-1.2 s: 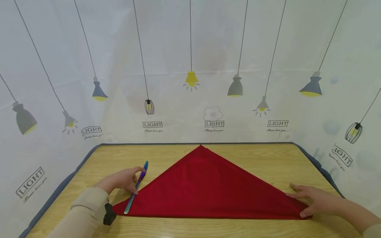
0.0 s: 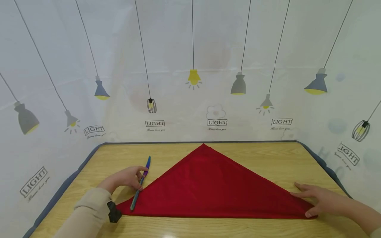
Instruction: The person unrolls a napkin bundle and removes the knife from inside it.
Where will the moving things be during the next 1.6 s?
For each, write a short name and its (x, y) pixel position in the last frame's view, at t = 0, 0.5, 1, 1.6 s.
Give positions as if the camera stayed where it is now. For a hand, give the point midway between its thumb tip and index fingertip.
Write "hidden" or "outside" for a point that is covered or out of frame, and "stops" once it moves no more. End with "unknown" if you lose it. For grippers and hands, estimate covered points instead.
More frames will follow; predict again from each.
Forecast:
iridescent blue knife: (141, 183) (146, 170) (147, 164) (144, 168)
left hand: (149, 177) (153, 164) (154, 160) (150, 163)

